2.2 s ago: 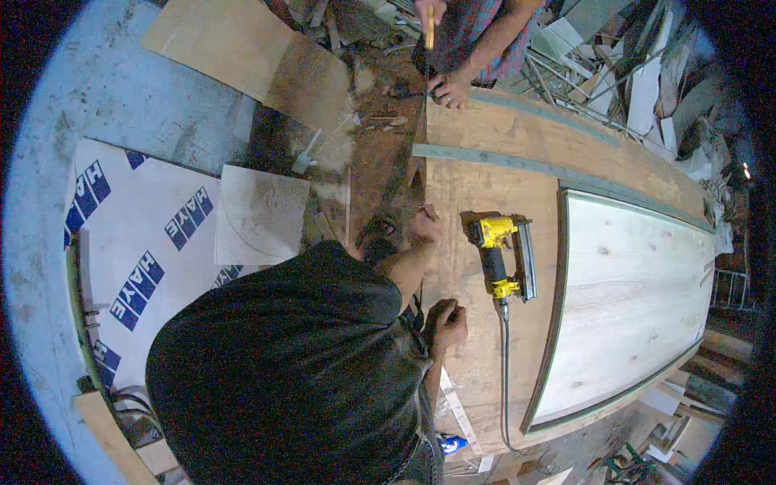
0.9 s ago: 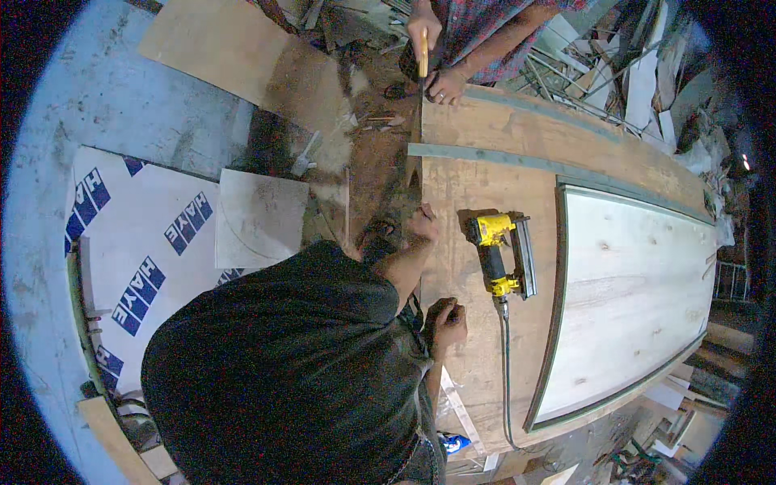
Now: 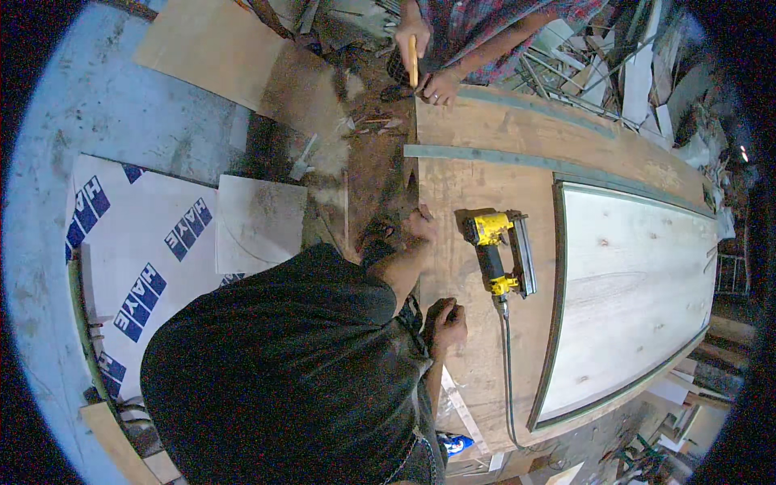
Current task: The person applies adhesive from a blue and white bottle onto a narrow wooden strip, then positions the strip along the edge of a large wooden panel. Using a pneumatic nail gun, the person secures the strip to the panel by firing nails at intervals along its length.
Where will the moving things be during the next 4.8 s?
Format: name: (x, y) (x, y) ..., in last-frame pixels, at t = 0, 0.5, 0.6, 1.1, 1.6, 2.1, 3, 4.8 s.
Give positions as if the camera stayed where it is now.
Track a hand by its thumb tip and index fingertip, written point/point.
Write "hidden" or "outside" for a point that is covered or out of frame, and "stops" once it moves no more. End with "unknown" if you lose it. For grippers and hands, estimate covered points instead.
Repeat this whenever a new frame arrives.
left hand: (424, 199)/(424, 217) (428, 199)/(425, 205) (417, 198)/(414, 208) (415, 199)/(409, 207) (419, 199)/(417, 216) (412, 200)/(405, 205) (420, 198)/(407, 199) (420, 199)/(414, 204)

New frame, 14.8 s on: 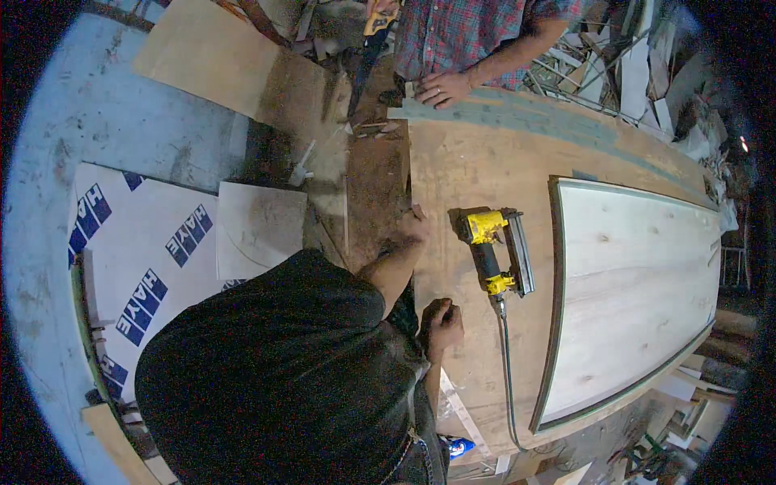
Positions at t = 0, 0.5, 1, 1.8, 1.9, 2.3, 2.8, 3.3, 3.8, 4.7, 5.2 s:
left hand: (418, 205)/(414, 211) (420, 213)/(415, 218) (411, 199)/(408, 207) (419, 198)/(416, 208) (422, 198)/(419, 208) (408, 203)/(408, 203) (413, 200)/(410, 204) (419, 198)/(414, 206) (411, 196)/(406, 201) (404, 198)/(401, 204) (414, 198)/(410, 202)

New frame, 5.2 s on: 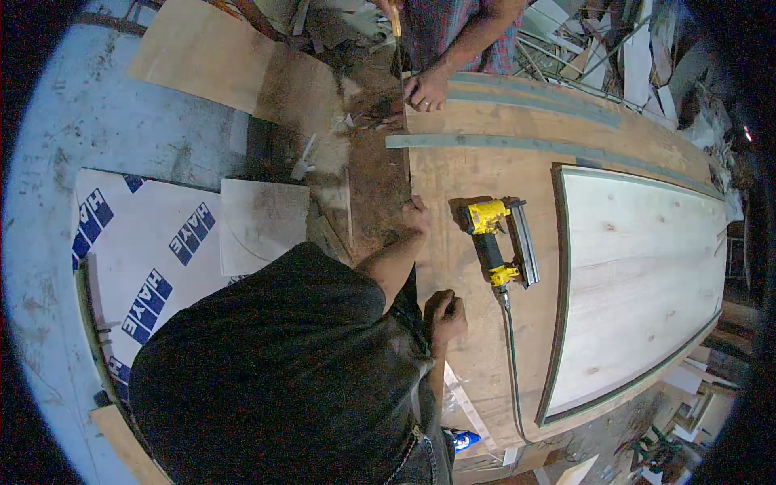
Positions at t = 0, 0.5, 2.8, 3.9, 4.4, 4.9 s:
left hand: (415, 192)/(411, 196) (397, 199)/(402, 192) (395, 199)/(406, 192) (416, 199)/(414, 202) (419, 191)/(414, 195) (419, 192)/(416, 203)

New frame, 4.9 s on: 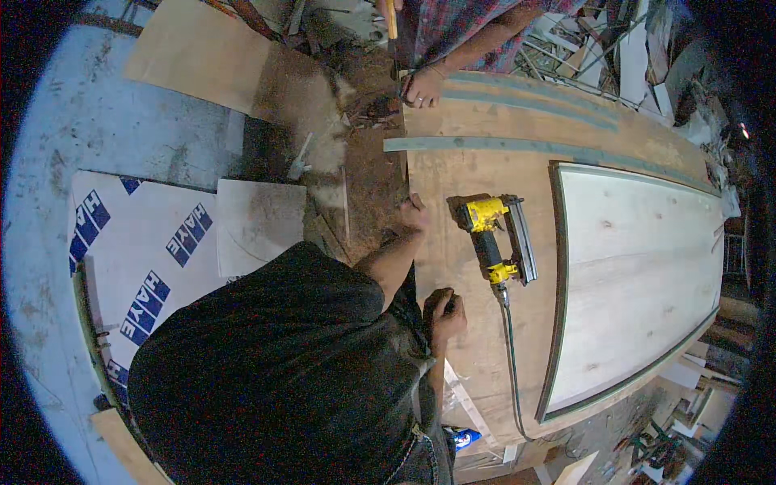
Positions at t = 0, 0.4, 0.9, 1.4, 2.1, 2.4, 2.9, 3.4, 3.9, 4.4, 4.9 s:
left hand: (419, 190)/(415, 202) (418, 188)/(409, 191) (413, 192)/(412, 192) (417, 194)/(414, 203) (415, 189)/(411, 193) (415, 190)/(417, 203) (422, 191)/(416, 200) (417, 189)/(416, 198) (410, 192)/(404, 189) (407, 191)/(403, 190) (407, 177)/(404, 173)

